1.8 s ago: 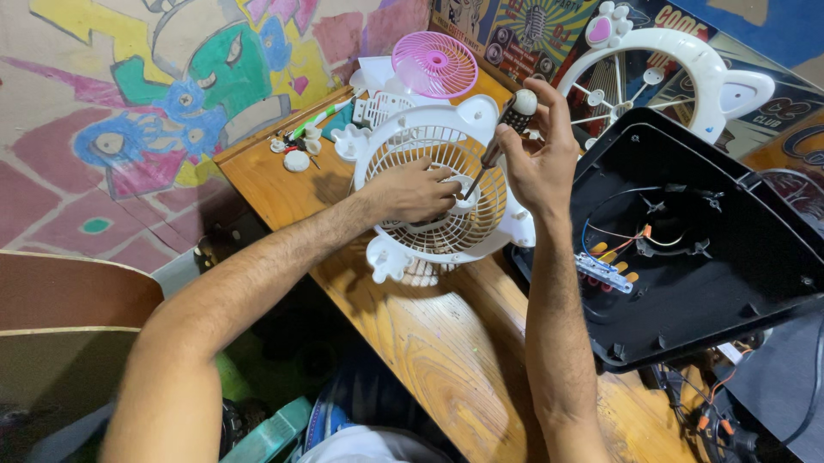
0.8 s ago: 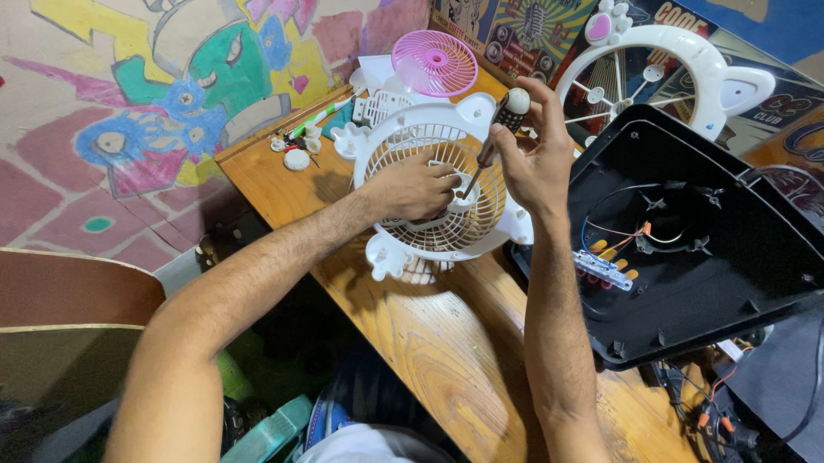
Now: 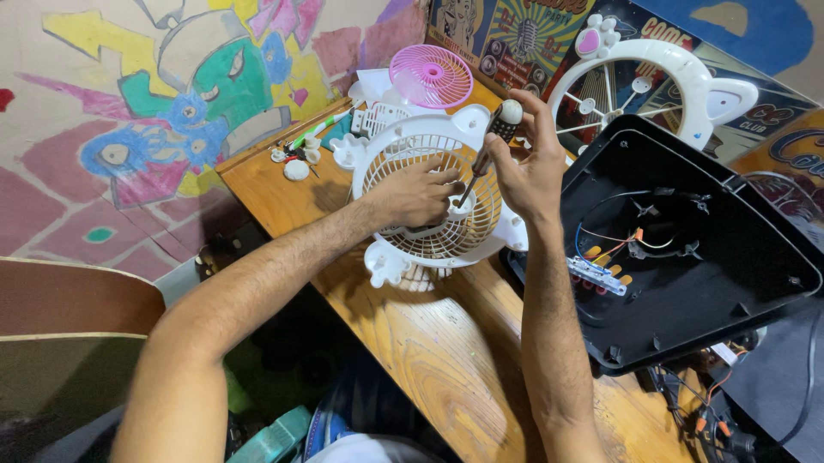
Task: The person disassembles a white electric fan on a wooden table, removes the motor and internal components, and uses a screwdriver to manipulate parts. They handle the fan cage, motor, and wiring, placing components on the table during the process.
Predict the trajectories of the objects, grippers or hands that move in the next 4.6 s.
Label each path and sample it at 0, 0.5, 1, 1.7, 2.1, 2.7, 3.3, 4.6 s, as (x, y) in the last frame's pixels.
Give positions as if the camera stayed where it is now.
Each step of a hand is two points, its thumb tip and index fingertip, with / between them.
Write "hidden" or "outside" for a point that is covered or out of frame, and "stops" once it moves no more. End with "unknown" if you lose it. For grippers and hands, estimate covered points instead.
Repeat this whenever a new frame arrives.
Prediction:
screwdriver with patterned handle: (489, 149) (491, 153) (500, 150) (521, 144) (532, 184) (564, 339) (537, 356) (532, 348)
left hand: (443, 218)/(441, 206) (440, 218)/(436, 208) (441, 215)/(441, 207) (465, 220)/(455, 186) (482, 229)/(483, 217) (531, 336)/(528, 326) (513, 340)/(514, 328) (416, 241)/(417, 188)
right hand: (491, 138)/(513, 93) (492, 130)/(520, 98) (505, 126)/(534, 94) (540, 118)/(577, 85) (554, 167)/(587, 131) (582, 382)/(585, 341) (539, 393)/(556, 368) (427, 228)/(445, 219)

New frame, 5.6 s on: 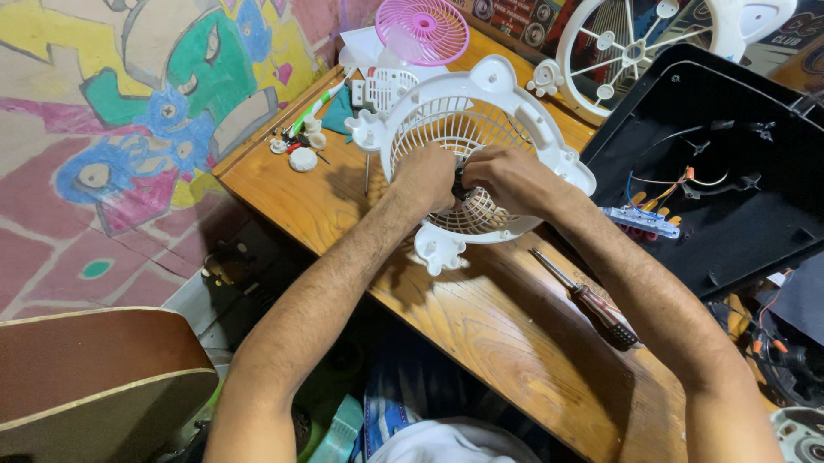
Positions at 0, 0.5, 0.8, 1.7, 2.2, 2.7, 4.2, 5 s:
metal rotor with black bracket: (460, 174) (462, 174) (461, 177) (463, 174) (462, 176) (463, 172) (472, 144) (471, 117)
left hand: (444, 202)/(439, 178) (443, 195)/(435, 174) (451, 204)/(439, 172) (451, 196)/(437, 170) (452, 197)/(439, 172) (450, 194)/(438, 169) (457, 135)/(470, 124) (448, 112)/(458, 102)
right hand: (474, 188)/(466, 185) (469, 183)/(479, 184) (483, 179)/(474, 174) (472, 184)/(468, 173) (473, 183)/(473, 172) (483, 175)/(478, 177) (495, 147)/(498, 137) (507, 107)/(506, 99)

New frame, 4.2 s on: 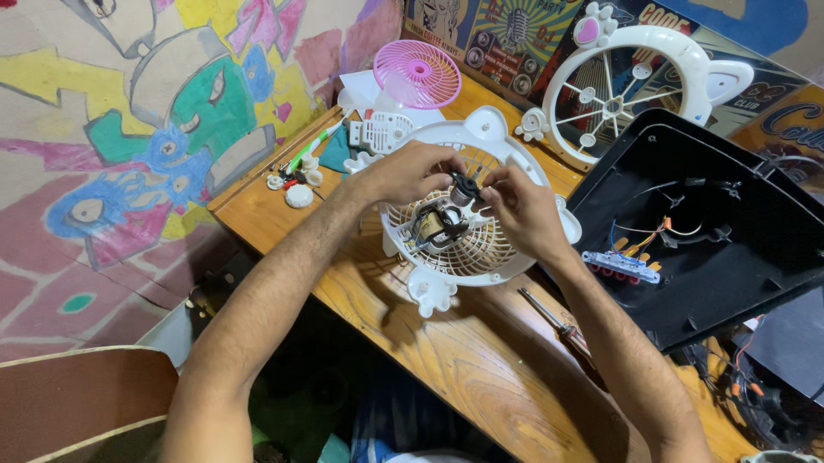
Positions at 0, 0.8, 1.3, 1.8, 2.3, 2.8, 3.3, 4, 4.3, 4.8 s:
metal rotor with black bracket: (463, 190) (462, 171) (388, 187) (333, 189) (302, 181) (271, 160) (250, 137) (245, 137) (241, 143) (252, 150)
left hand: (449, 181)/(461, 172) (441, 167)/(450, 156) (406, 190)/(400, 174) (358, 188)/(340, 158) (326, 176)/(312, 153) (292, 157)/(276, 134) (270, 130)/(257, 112) (264, 128)/(249, 110) (261, 133)/(242, 117) (270, 144)/(244, 123)
right hand: (485, 194)/(487, 185) (496, 163)/(495, 155) (428, 179)/(434, 179) (381, 208)/(379, 197) (345, 201)/(348, 199) (310, 173)/(320, 181) (303, 136)/(299, 143) (299, 145)/(296, 143) (325, 166)/(323, 155) (331, 173)/(336, 166)

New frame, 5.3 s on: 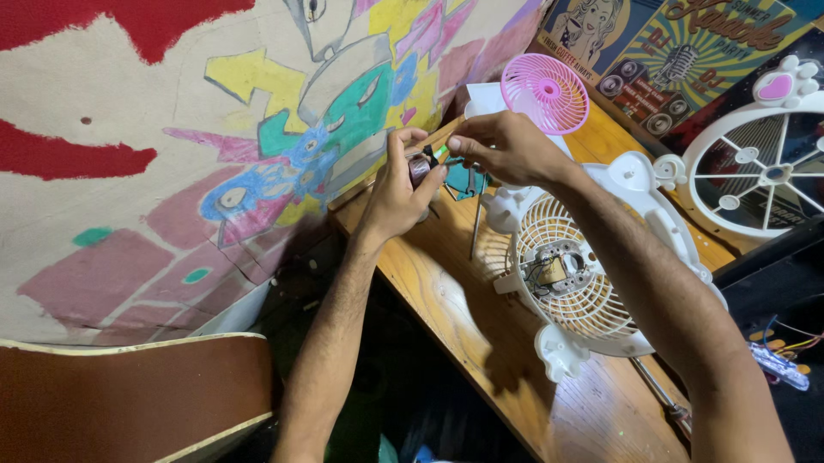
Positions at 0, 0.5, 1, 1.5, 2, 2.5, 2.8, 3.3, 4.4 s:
metal rotor with black bracket: (422, 166) (454, 172) (449, 180) (445, 176) (444, 175) (441, 171) (441, 172) (450, 180) (421, 171)
left hand: (442, 168)/(421, 134) (440, 158)/(447, 152) (444, 153)/(441, 161) (444, 152)/(444, 155) (438, 151)/(442, 152) (453, 177)/(458, 161) (448, 170)/(450, 162) (448, 174)/(454, 169) (439, 159)/(445, 150)
right hand: (454, 145)/(457, 148) (476, 163)/(469, 159) (469, 173)/(464, 166) (465, 168)/(461, 157) (462, 165)/(460, 152) (467, 166)/(466, 164) (462, 163)/(472, 162) (462, 164)/(471, 166) (453, 162)/(450, 154)

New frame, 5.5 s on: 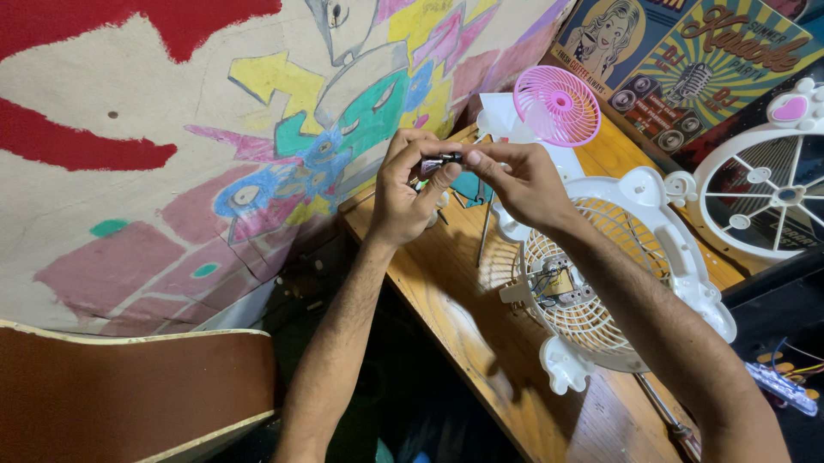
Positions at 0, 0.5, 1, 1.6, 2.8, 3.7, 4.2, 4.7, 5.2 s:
metal rotor with black bracket: (435, 165) (432, 165) (434, 165) (435, 169) (434, 176) (432, 181) (418, 178) (398, 188) (399, 192)
left hand: (455, 170)/(456, 154) (454, 168)/(453, 151) (455, 168)/(454, 149) (458, 173)/(457, 153) (458, 178)/(455, 157) (457, 185)/(454, 167) (439, 178)/(435, 159) (422, 181)/(417, 171) (417, 187)/(411, 177)
right hand: (470, 163)/(456, 151) (468, 164)/(455, 158) (467, 167)/(459, 157) (466, 170)/(454, 157) (460, 186)/(452, 167) (460, 186)/(464, 178) (445, 186)/(441, 174) (456, 184)/(454, 179) (463, 176)/(465, 172)

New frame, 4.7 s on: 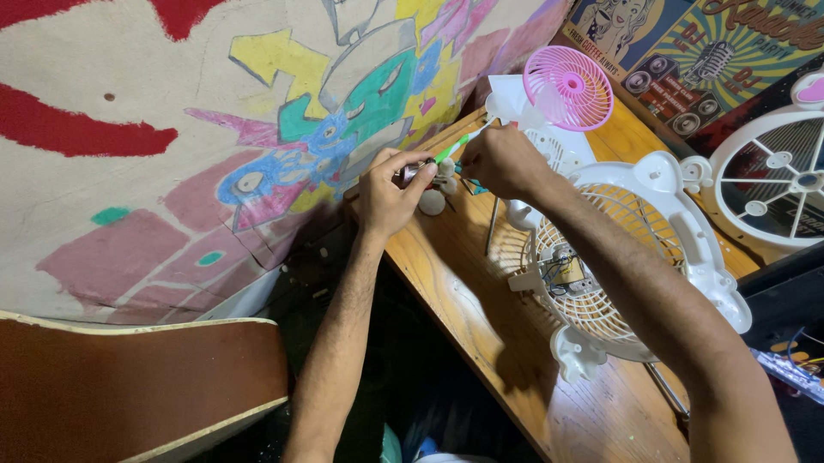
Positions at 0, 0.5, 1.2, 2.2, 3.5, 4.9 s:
white fan cage housing: (623, 261) (623, 261) (623, 261) (636, 284) (650, 296) (623, 278)
motor stator with coil: (568, 271) (568, 271) (568, 271) (568, 271) (596, 277) (613, 308)
left hand: (432, 167)/(428, 157) (427, 173)/(420, 163) (425, 175)/(416, 169) (567, 218)/(559, 202) (599, 254)/(607, 235) (567, 278)/(582, 276)
right hand: (467, 170)/(465, 165) (473, 162)/(475, 158) (465, 166)/(468, 157) (590, 276)/(574, 231) (616, 309)/(607, 254) (639, 355)/(652, 302)

